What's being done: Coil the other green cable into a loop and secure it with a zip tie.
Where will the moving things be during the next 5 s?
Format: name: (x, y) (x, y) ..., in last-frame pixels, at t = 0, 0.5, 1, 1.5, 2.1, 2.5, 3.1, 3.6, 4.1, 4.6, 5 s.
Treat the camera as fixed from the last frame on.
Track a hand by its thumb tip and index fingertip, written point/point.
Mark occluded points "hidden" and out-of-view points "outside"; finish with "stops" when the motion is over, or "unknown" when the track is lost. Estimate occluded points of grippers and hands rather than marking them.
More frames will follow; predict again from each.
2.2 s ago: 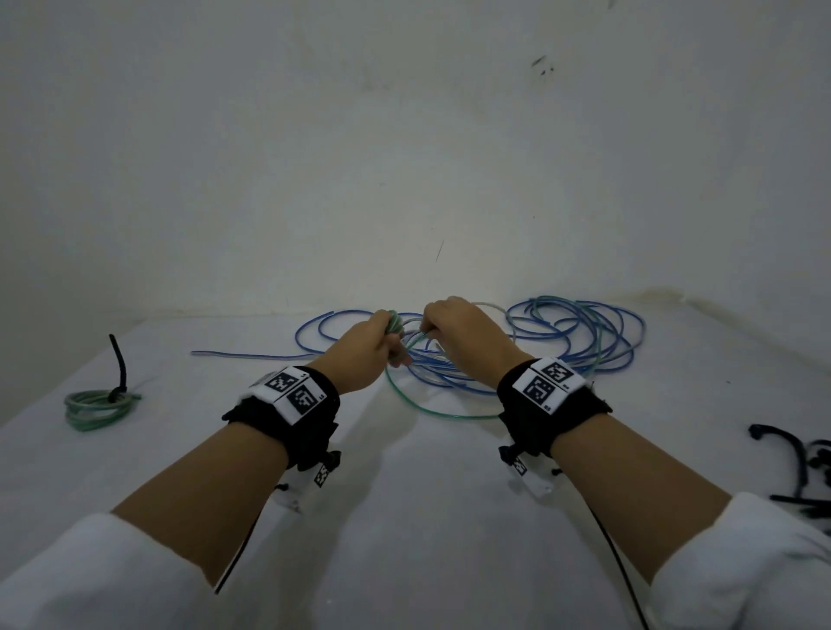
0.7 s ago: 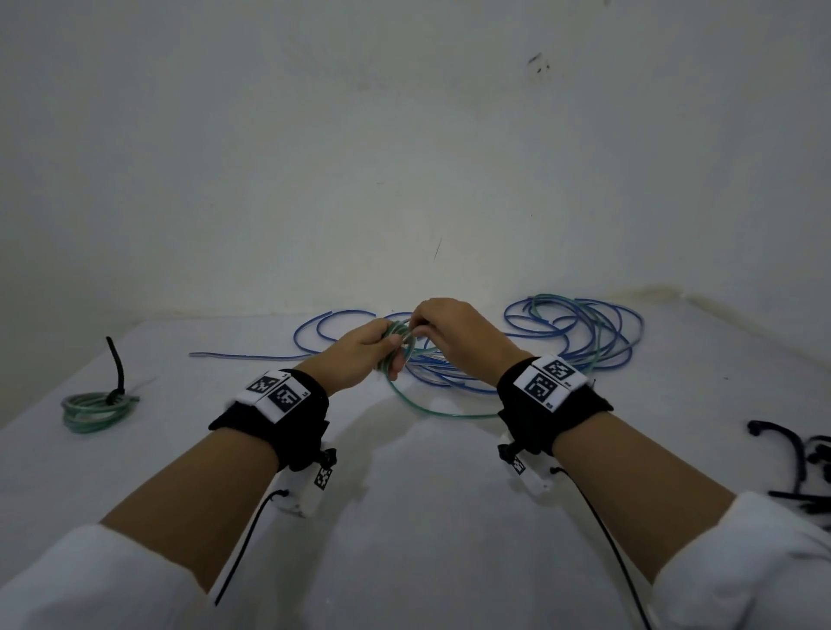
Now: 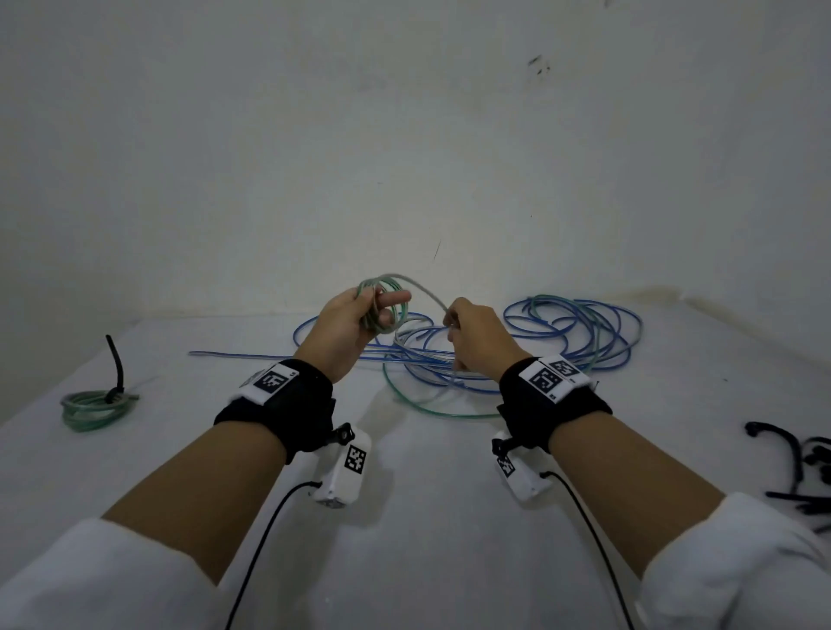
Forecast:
green cable: (386, 301) (384, 311) (395, 322) (393, 318) (384, 309) (386, 309) (403, 305) (416, 347) (432, 351) (515, 347) (640, 368)
left hand: (369, 288)/(390, 294) (385, 312)/(387, 318) (389, 321)/(392, 332) (391, 312)/(392, 325) (378, 295)/(392, 301) (381, 296)/(400, 295) (401, 306)/(411, 309) (410, 323)/(413, 330) (428, 327)/(429, 323) (503, 334)/(502, 354) (637, 342)/(624, 367)
right hand: (458, 339)/(447, 328) (432, 336)/(424, 330) (421, 329)/(417, 318) (441, 314)/(440, 312) (431, 339)/(427, 335) (419, 330)/(421, 339) (406, 333)/(417, 344) (428, 320)/(417, 310) (434, 340)/(439, 329) (520, 329)/(525, 325) (682, 342)/(677, 346)

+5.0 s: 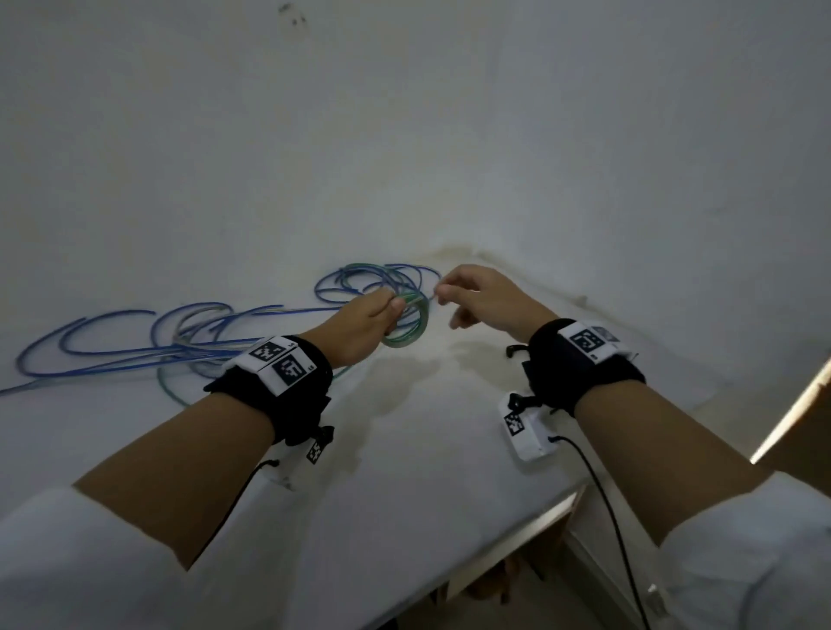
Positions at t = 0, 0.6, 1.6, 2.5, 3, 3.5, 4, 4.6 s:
green cable: (406, 320) (435, 322) (359, 320) (265, 334) (199, 349) (158, 330) (154, 333) (166, 338)
black zip tie: hidden (532, 378) (454, 301) (288, 282) (200, 290) (165, 306) (162, 316) (172, 321)
left hand: (402, 296)/(392, 321) (427, 298)/(420, 323) (346, 296)/(346, 322) (255, 307)/(256, 333) (187, 311)/(186, 339) (147, 302)/(152, 318) (149, 307)/(153, 324) (151, 313)/(166, 312)
right hand: (440, 290)/(439, 294) (545, 365)/(531, 372) (452, 300)/(448, 302) (284, 292)/(275, 297) (208, 300)/(191, 305) (168, 303)/(171, 304) (169, 307)/(170, 317) (176, 311)/(175, 322)

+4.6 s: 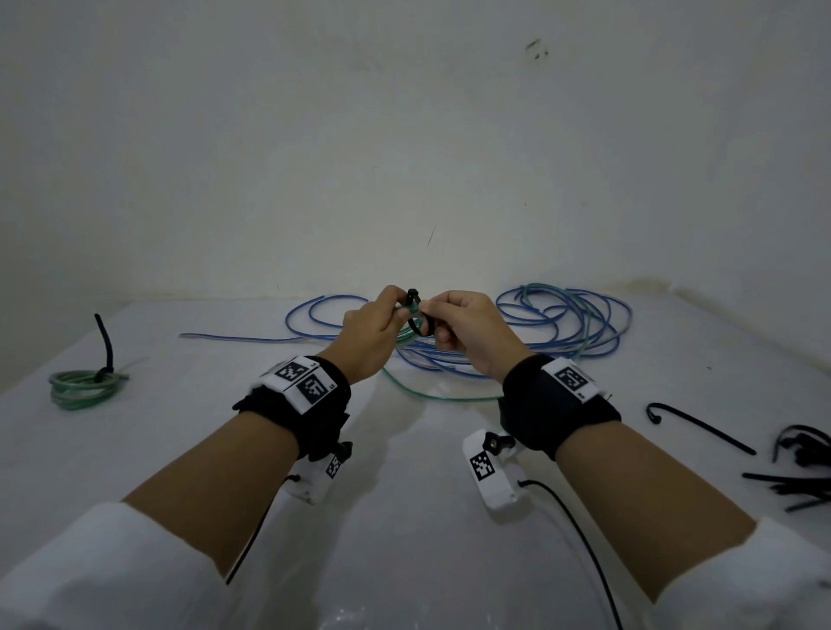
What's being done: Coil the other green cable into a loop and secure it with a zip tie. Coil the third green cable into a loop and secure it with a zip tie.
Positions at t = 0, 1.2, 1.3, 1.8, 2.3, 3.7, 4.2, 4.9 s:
green cable: (410, 325) (413, 344) (416, 352) (424, 366) (432, 371) (79, 377) (54, 409) (36, 410)
black zip tie: (417, 312) (429, 312) (434, 315) (439, 321) (444, 329) (86, 339) (55, 370) (37, 364)
left hand: (405, 303)/(410, 304) (416, 320)/(426, 320) (417, 325)/(426, 327) (429, 336)/(427, 344) (439, 342)/(435, 349) (33, 365)/(38, 365) (9, 400)/(8, 401) (245, 289)/(248, 288)
right hand: (423, 304)/(422, 314) (437, 286)/(443, 285) (443, 283)/(449, 283) (441, 287)/(450, 290) (444, 298)/(451, 300) (80, 361)/(88, 366) (84, 399)/(81, 402) (331, 340)/(332, 345)

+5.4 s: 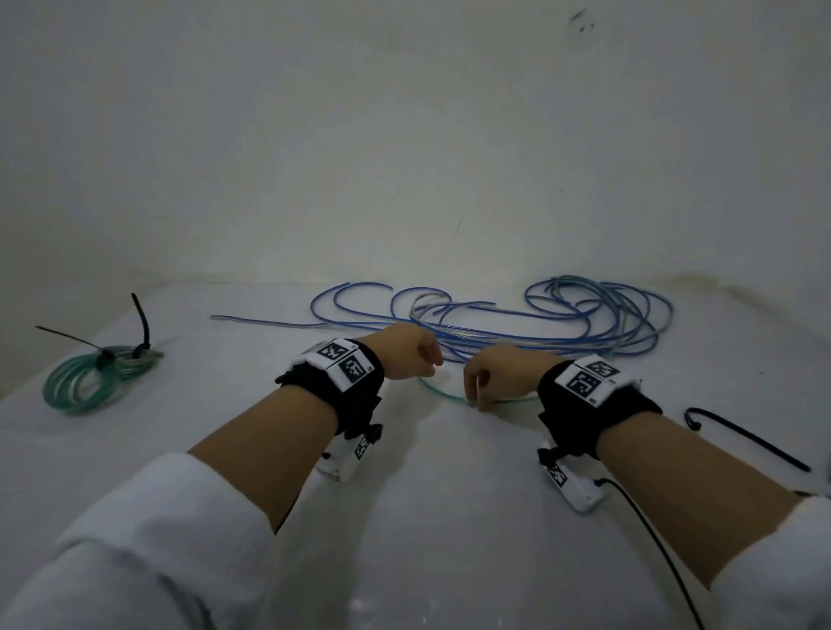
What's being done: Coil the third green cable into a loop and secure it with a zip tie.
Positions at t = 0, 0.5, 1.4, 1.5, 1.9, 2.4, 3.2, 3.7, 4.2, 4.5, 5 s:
green cable: (452, 396) (434, 310) (409, 294) (411, 293) (419, 309) (411, 302) (390, 275) (389, 288) (409, 305) (399, 305) (396, 307)
left hand: (432, 369)/(438, 361) (385, 337)/(389, 340) (407, 288)/(414, 287) (409, 293)/(418, 296) (414, 302)/(416, 314) (394, 283)/(396, 307) (388, 275)/(392, 274) (392, 294)/(392, 303) (405, 308)/(400, 325) (390, 299)/(382, 314) (380, 286)/(388, 305)
right hand: (479, 404)/(469, 396) (479, 303)/(478, 303) (443, 320)/(441, 328) (440, 326)/(429, 324) (436, 309)/(431, 310) (443, 305)/(443, 295) (439, 319)/(429, 319) (431, 300)/(441, 304) (432, 305)/(429, 307) (430, 313)/(436, 311) (455, 301)/(456, 298)

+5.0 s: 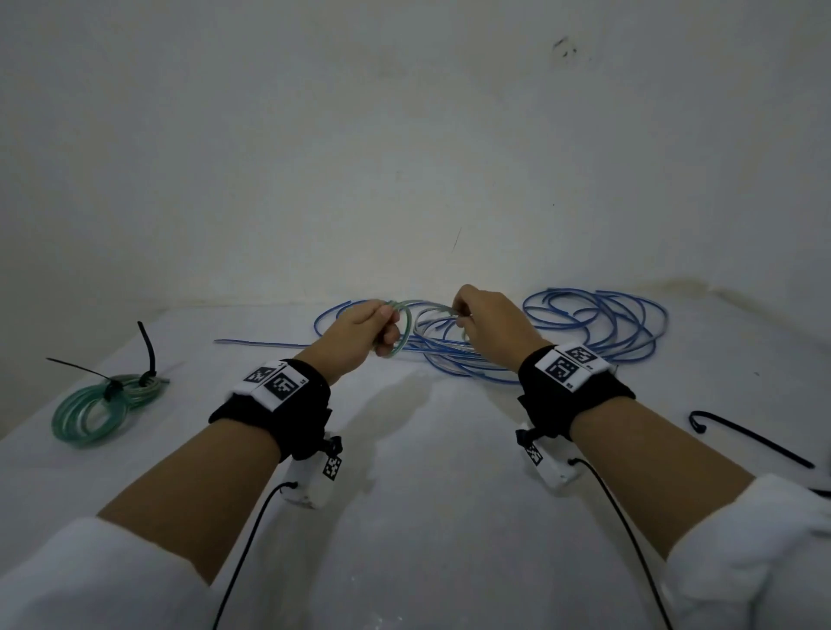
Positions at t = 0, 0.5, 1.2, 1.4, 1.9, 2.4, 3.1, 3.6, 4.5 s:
green cable: (400, 325) (374, 287) (390, 311) (392, 305) (405, 319) (412, 322) (381, 301) (369, 284) (415, 312)
left hand: (387, 306)/(396, 324) (358, 268)/(378, 274) (395, 317)/(394, 330) (406, 320)/(406, 333) (403, 324)/(398, 339) (408, 321)/(402, 337) (368, 285)/(384, 294) (363, 271)/(376, 268) (411, 311)/(410, 329)
right hand: (459, 317)/(459, 314) (448, 332)/(445, 331) (437, 326)/(437, 323) (427, 323)/(426, 327) (433, 317)/(433, 323) (433, 325)/(428, 323) (465, 316)/(459, 318) (450, 333)/(444, 325) (434, 314)/(433, 308)

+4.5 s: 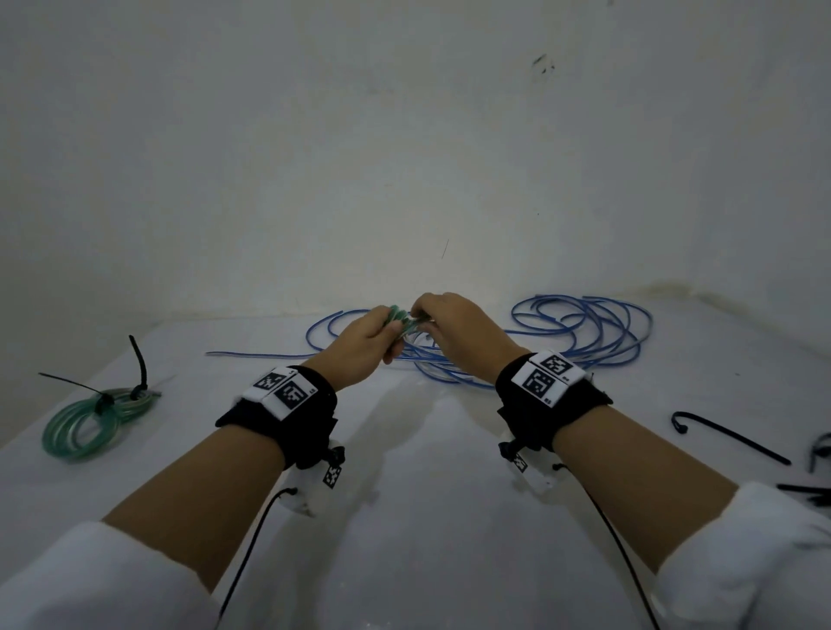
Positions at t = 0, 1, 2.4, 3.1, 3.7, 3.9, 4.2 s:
green cable: (403, 321) (383, 307) (406, 351) (424, 329) (430, 319) (430, 324) (434, 329)
left hand: (398, 320)/(398, 338) (369, 289)/(381, 300) (397, 304)/(396, 307) (388, 294)/(390, 308) (402, 306)/(407, 283) (406, 318)/(407, 284) (414, 323)/(426, 289)
right hand: (421, 323)/(420, 317) (416, 338)/(412, 335) (408, 331)/(412, 319) (431, 310)/(441, 308) (442, 300)/(449, 301) stops

